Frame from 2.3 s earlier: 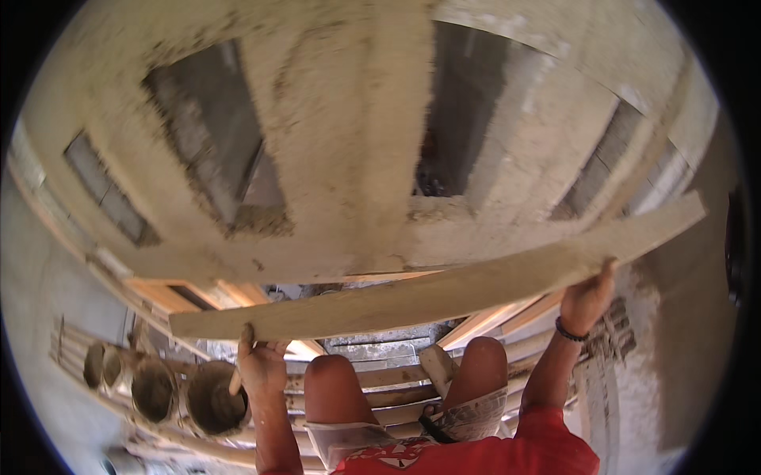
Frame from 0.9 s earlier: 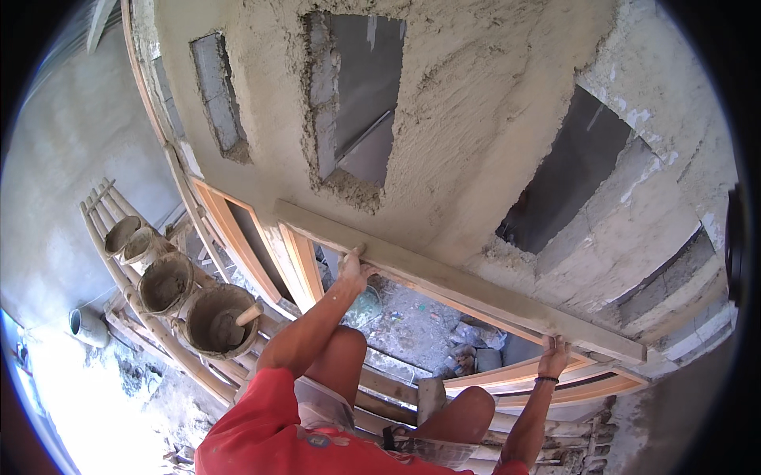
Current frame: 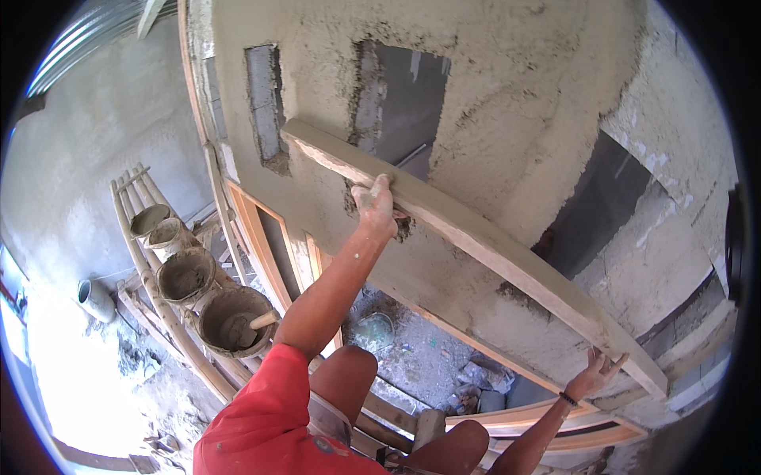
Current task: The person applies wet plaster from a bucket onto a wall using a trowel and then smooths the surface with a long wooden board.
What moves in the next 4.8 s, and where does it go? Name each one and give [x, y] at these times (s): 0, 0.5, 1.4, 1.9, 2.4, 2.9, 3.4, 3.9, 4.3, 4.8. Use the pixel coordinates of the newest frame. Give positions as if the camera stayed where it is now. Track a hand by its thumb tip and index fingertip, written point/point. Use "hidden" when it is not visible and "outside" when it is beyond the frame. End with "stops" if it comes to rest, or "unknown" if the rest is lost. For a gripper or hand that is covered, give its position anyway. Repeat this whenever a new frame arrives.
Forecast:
long wooden board: [490, 245] [479, 248] [542, 187] [587, 86] [549, 137] [577, 35] [561, 52] [487, 178] [457, 240] [475, 153]
left hand: [387, 175]/[374, 180] [387, 179]/[374, 185] [415, 79]/[414, 91] outside [406, 34]/[395, 50] outside outside [350, 103]/[357, 117] [354, 178]/[348, 188] [351, 71]/[355, 84]
right hand: [603, 349]/[625, 352] [599, 355]/[619, 344] [645, 328]/[664, 313] [690, 244]/[707, 225] [669, 301]/[686, 284] [703, 220]/[719, 202] [691, 228]/[705, 210] [640, 299]/[658, 276] [595, 340]/[611, 324] [618, 307]/[636, 289]

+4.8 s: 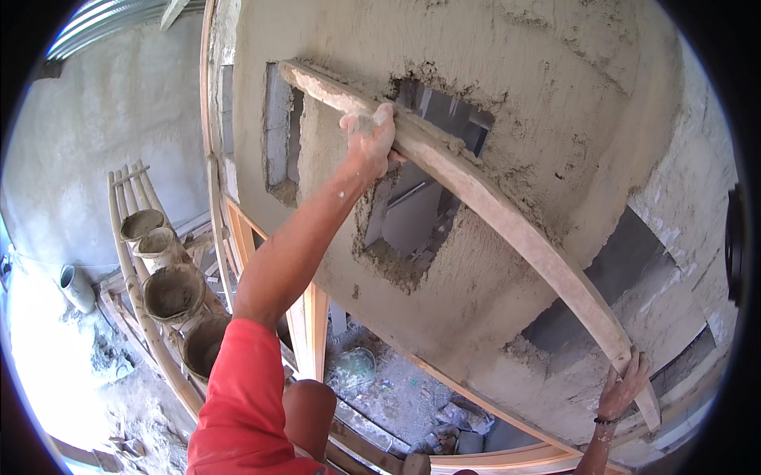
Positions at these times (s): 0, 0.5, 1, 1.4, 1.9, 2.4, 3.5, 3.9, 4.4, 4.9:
long wooden board: [505, 216] [503, 247] [573, 188] [588, 194] [625, 251] [616, 106] [644, 46] [645, 52] [594, 34] outside
left hand: [389, 109]/[390, 124] [395, 146]/[394, 157] [407, 55]/[402, 72] [411, 58]/[415, 75] [429, 75]/[433, 91] outside/[430, 11] outside outside outside outside
right hand: [617, 366]/[636, 349] [614, 381]/[631, 363] [663, 340]/[682, 318] [674, 337]/[692, 313] [673, 346]/[690, 328] unknown

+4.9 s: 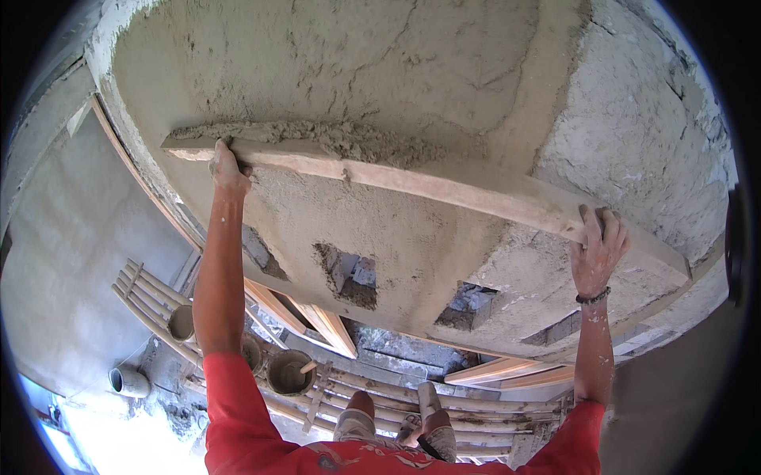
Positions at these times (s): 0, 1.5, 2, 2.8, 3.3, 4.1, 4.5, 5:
long wooden board: [434, 180] [429, 364] [330, 322] [266, 339] [282, 340] [307, 348] stops
left hand: [219, 140]/[232, 142] [308, 355]/[319, 353] [289, 370]/[298, 365] [264, 359]/[264, 348] [292, 364]/[297, 355] [307, 376]/[307, 377] [315, 372]/[306, 368] [307, 365]/[300, 367]
right hand: [580, 236]/[587, 205] [666, 319]/[647, 274] [290, 295]/[281, 226] [240, 344]/[240, 296] [223, 330]/[224, 279] [245, 272]/[259, 223] [251, 261]/[265, 214] [268, 247]/[283, 200]

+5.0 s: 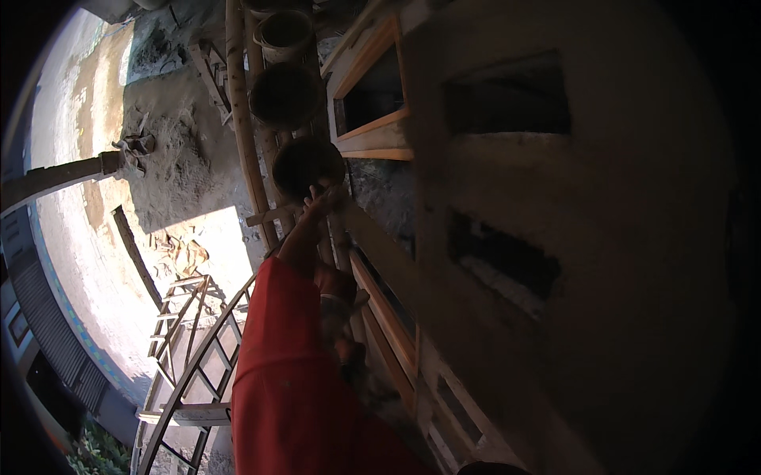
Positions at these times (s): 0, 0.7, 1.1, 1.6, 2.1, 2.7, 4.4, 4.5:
long wooden board: [428, 303] [480, 440] [488, 445] [515, 388] [520, 364] [574, 386] [553, 443] [553, 442]
left hand: [339, 193]/[328, 181] [369, 223]/[381, 225] [455, 209]/[460, 210] [559, 320]/[550, 301] [564, 317]/[553, 300] [650, 333]/[641, 314] [658, 336]/[655, 312] [658, 337]/[655, 311]
right hand: outside/[637, 428] outside outside [482, 473]/[483, 466] [486, 456]/[489, 450] [503, 469]/[504, 461] outside outside

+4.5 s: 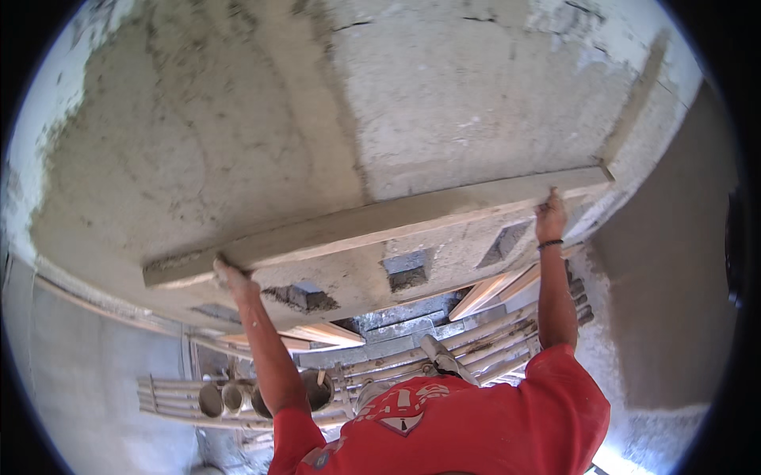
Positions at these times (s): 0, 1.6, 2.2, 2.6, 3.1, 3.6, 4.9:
long wooden board: [386, 221] [300, 194] [325, 195] [260, 138] [316, 173] [246, 111] [195, 35]
left hand: [214, 259]/[219, 250] [167, 230]/[177, 229] [191, 231]/[200, 224] [97, 216]/[109, 210] [158, 215]/[171, 208] [76, 192]/[86, 189] [41, 175]/[51, 172]
right hand: [555, 191]/[550, 190] [547, 163]/[561, 144] [572, 152]/[581, 134] [556, 99]/[568, 72] [579, 138]/[590, 113] [563, 93]/[575, 66] [575, 25]/outside

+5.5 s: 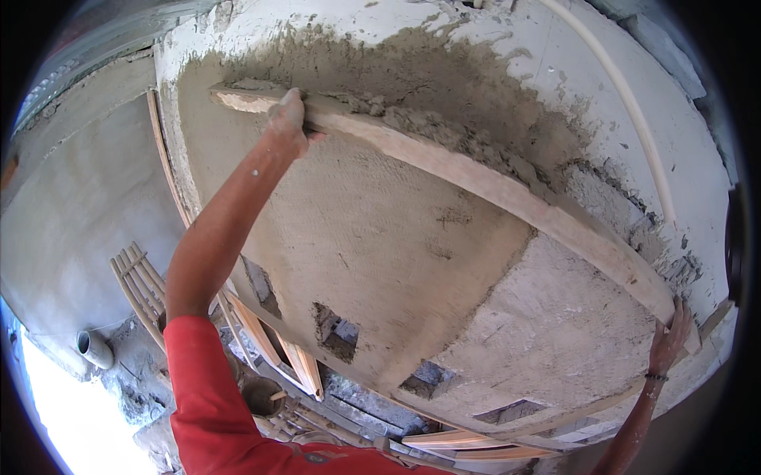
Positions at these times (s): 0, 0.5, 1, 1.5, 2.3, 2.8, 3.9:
long wooden board: [487, 178] [488, 130] [471, 117] [447, 278] [412, 385] [375, 408] [268, 353]
left hand: [303, 90]/[312, 101] [289, 48]/[293, 60] [275, 51]/[285, 59] [303, 192]/[315, 199] [293, 327]/[301, 325] [265, 361]/[274, 360] [238, 398]/[250, 385]
right hand: [666, 319]/[682, 300] [672, 299]/[687, 279] [674, 279]/[688, 258] [619, 357]/[634, 339] [601, 424]/[613, 417] [602, 429]/[602, 412] [215, 341]/[228, 298]

